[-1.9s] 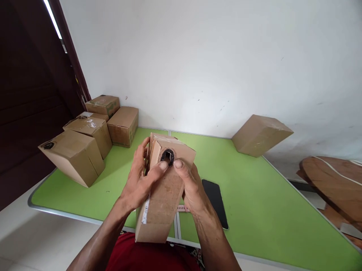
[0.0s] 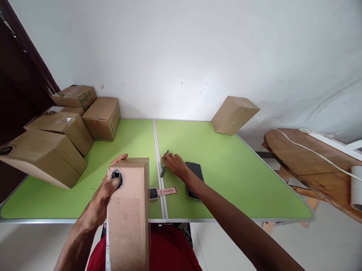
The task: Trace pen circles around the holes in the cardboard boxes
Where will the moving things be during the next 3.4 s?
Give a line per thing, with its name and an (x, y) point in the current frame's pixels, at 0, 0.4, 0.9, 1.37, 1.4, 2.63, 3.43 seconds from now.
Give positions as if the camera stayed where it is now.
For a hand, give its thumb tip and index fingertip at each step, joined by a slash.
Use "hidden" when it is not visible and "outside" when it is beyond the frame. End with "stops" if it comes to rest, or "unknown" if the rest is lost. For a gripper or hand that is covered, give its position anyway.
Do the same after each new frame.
narrow cardboard box with a round hole and white label: (129, 215) (132, 217) (168, 211) (171, 211) (171, 211) (167, 215) (130, 196)
black and gray pen: (164, 164) (239, 138) (235, 230) (215, 228) (214, 228) hidden (165, 162)
left hand: (117, 176)/(122, 157) (130, 198)/(126, 161) (168, 201)/(139, 147) (177, 215)/(140, 146) (177, 215)/(140, 146) (172, 206)/(141, 148) (127, 170)/(105, 139)
right hand: (159, 158)/(160, 154) (205, 135)/(206, 138) (208, 212)/(206, 208) (193, 209)/(186, 204) (192, 208)/(185, 204) unknown

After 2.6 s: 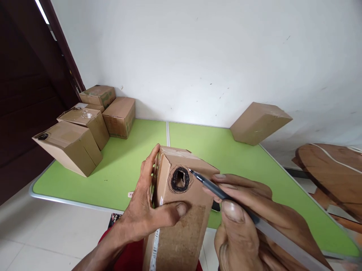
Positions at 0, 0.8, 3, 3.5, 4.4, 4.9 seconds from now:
narrow cardboard box with a round hole and white label: (180, 211) (143, 188) hidden hidden (145, 179) (149, 180)
smartphone: (216, 205) (216, 205) (161, 191) (153, 194) (217, 181) (215, 184)
left hand: (186, 203)/(157, 146) (144, 164)/(124, 135) unknown

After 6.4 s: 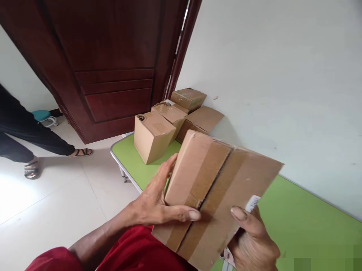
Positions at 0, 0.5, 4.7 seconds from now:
narrow cardboard box with a round hole and white label: (214, 199) (104, 171) (136, 149)
left hand: (199, 215)/(179, 154) (103, 162)/(90, 159) (240, 169)/(230, 148)
right hand: (232, 195)/(218, 173) (104, 232)/(110, 179) (360, 236)/(272, 200)

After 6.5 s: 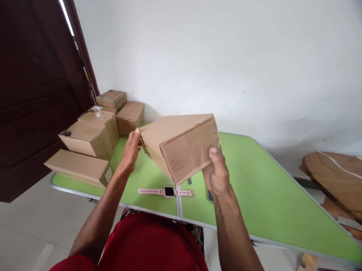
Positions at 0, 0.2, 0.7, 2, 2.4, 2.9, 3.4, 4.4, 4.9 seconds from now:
taped cardboard box with a small corner hole: (180, 147) (186, 145) (205, 136) (158, 150) (158, 157) (158, 158) (159, 159) (165, 156) (171, 146)
left hand: (139, 126)/(146, 134) (144, 128)/(146, 131) (157, 140)/(158, 155) (151, 150)/(127, 115) (157, 156)/(147, 121) (152, 145)/(151, 131) (150, 150)/(155, 132) (163, 151)/(151, 124) (166, 145)/(148, 122)
right hand: (208, 145)/(195, 135) (223, 140)/(206, 135) (270, 143)/(256, 121) (198, 147)/(200, 147) (152, 146)/(155, 124) (151, 147)/(155, 133) (149, 154)/(157, 134) (163, 140)/(159, 123) (193, 140)/(196, 121)

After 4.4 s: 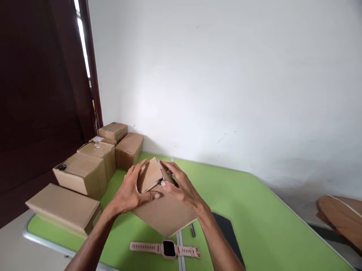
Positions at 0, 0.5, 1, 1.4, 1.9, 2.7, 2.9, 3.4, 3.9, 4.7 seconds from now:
taped cardboard box with a small corner hole: (162, 199) (169, 186) (156, 192) (152, 194) (167, 201) (196, 227) (200, 228) (206, 231) (205, 229) (195, 227)
black and gray pen: (192, 230) (192, 230) (200, 218) (208, 205) (227, 250) (256, 245) (237, 246) (238, 251) (247, 254) (261, 249)
left hand: (160, 194)/(149, 160) (164, 186)/(147, 157) (154, 191)/(135, 166) (148, 193)/(130, 172) (160, 201)/(140, 176) (179, 212)/(163, 187) (177, 211)/(163, 188) (180, 213)/(167, 188) (179, 214)/(164, 188) (175, 209)/(160, 188)
right hand: (161, 182)/(157, 160) (192, 182)/(193, 160) unknown

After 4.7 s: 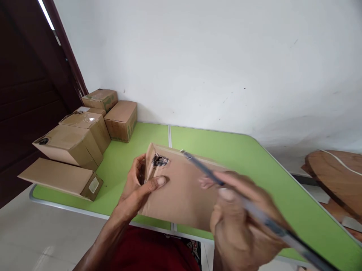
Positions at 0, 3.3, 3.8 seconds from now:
taped cardboard box with a small corner hole: (184, 188) hidden (144, 159)
smartphone: hidden (144, 189) (212, 193)
right hand: (223, 181)/(225, 171) (166, 178)/(131, 190) (238, 193)/(196, 186)

